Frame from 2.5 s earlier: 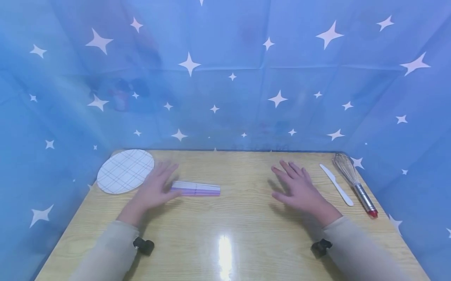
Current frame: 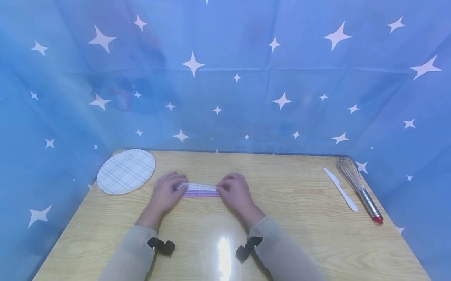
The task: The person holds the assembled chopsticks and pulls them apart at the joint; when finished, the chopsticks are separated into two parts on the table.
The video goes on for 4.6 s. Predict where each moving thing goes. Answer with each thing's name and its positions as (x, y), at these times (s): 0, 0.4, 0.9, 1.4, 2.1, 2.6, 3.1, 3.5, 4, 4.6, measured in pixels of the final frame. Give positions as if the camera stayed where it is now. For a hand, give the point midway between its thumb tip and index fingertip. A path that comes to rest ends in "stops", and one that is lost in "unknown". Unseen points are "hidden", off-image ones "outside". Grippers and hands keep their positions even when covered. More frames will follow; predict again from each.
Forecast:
white chopstick handle half: (187, 183) (188, 183) (189, 182) (191, 184) (197, 185) (202, 185) (215, 185) (231, 183) (243, 181) (243, 180)
white chopstick tip half: (209, 186) (211, 184) (212, 183) (214, 183) (220, 185) (226, 186) (239, 184) (255, 184) (267, 182) (268, 181)
left hand: (192, 184) (192, 183) (192, 182) (194, 184) (200, 187) (205, 186) (217, 187) (232, 185) (242, 181) (243, 180)
right hand: (223, 188) (225, 186) (225, 184) (226, 184) (233, 186) (239, 187) (252, 185) (268, 184) (279, 182) (280, 182)

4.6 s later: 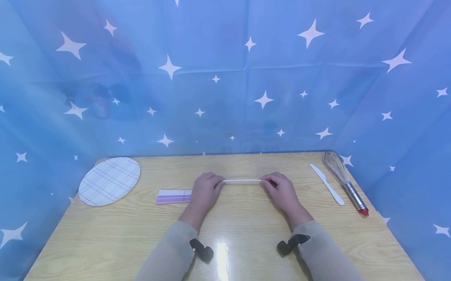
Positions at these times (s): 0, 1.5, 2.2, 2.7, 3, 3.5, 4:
white chopstick tip half: (254, 180) (264, 179) (263, 179) (261, 179) stops
left hand: (230, 181) (227, 181) (228, 180) (227, 179) (229, 179) (226, 180) (211, 180)
right hand: (267, 181) (277, 179) (277, 180) (276, 179) (275, 177) (265, 178) (237, 181)

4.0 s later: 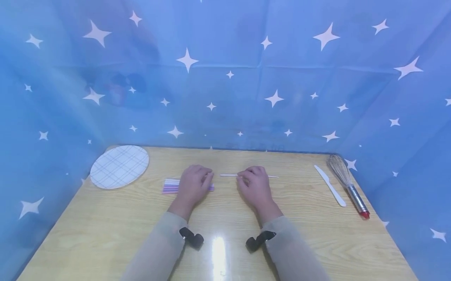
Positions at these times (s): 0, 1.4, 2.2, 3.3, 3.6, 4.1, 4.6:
white chopstick handle half: (173, 180) (182, 182) (183, 180) (184, 179) (184, 178) (188, 178) (199, 180)
white chopstick tip half: hidden (198, 183) (200, 184) (203, 179) (204, 179) (209, 179) (220, 181)
left hand: (218, 173) (184, 181) (185, 180) (186, 178) (186, 178) (190, 179) (200, 180)
right hand: (244, 176) (209, 183) (211, 184) (213, 180) (215, 179) (219, 180) (229, 182)

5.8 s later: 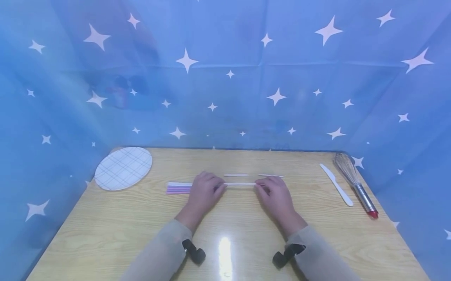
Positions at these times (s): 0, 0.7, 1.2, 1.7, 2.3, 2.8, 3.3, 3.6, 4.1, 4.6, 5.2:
white chopstick handle half: (230, 183) (242, 183) (243, 182) (240, 181) (239, 181) (239, 178) stops
white chopstick tip half: (252, 184) (264, 184) (265, 184) (268, 182) (269, 182) (271, 180) (271, 177) stops
left hand: (231, 185) (243, 183) (244, 182) (242, 181) (241, 182) (239, 178) (239, 176) (239, 175) (239, 175) (241, 171) (241, 175)
right hand: (261, 185) (273, 185) (275, 185) (278, 184) (280, 182) (280, 180) (280, 178) stops

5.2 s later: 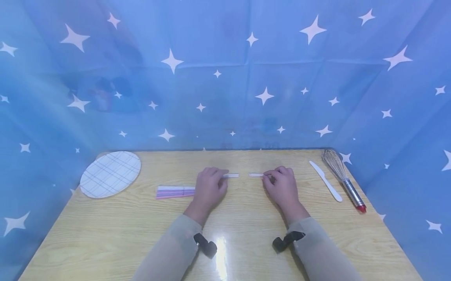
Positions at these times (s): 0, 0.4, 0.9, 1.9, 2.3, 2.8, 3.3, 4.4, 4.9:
white chopstick handle half: (171, 187) (171, 187) (171, 187) (171, 187) (171, 187) (171, 187) (176, 187) (177, 182) (177, 180)
white chopstick tip half: hidden hidden hidden (195, 187) (195, 187) (195, 187) (196, 187) (200, 182) (201, 180)
left hand: (232, 176) (231, 176) (230, 178) (189, 179) (184, 179) (183, 181) (184, 185) (186, 182) (184, 181)
right hand: (270, 175) (263, 176) (247, 177) (218, 180) (209, 183) (206, 187) (207, 187) (213, 182) (214, 181)

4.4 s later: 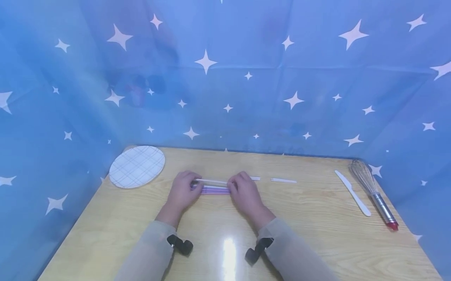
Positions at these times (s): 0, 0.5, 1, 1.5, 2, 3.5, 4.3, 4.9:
white chopstick handle half: (202, 180) (202, 179) (201, 179) (202, 181) (204, 181) (240, 184) (260, 183) (261, 182)
white chopstick tip half: (222, 182) (223, 181) (225, 181) (225, 182) (227, 183) (261, 185) (280, 185) (280, 185)
left hand: (208, 181) (206, 180) (205, 180) (206, 182) (208, 182) (237, 185) (258, 183) (260, 181)
right hand: (235, 183) (236, 183) (237, 182) (237, 183) (239, 184) (271, 187) (293, 187) (292, 187)

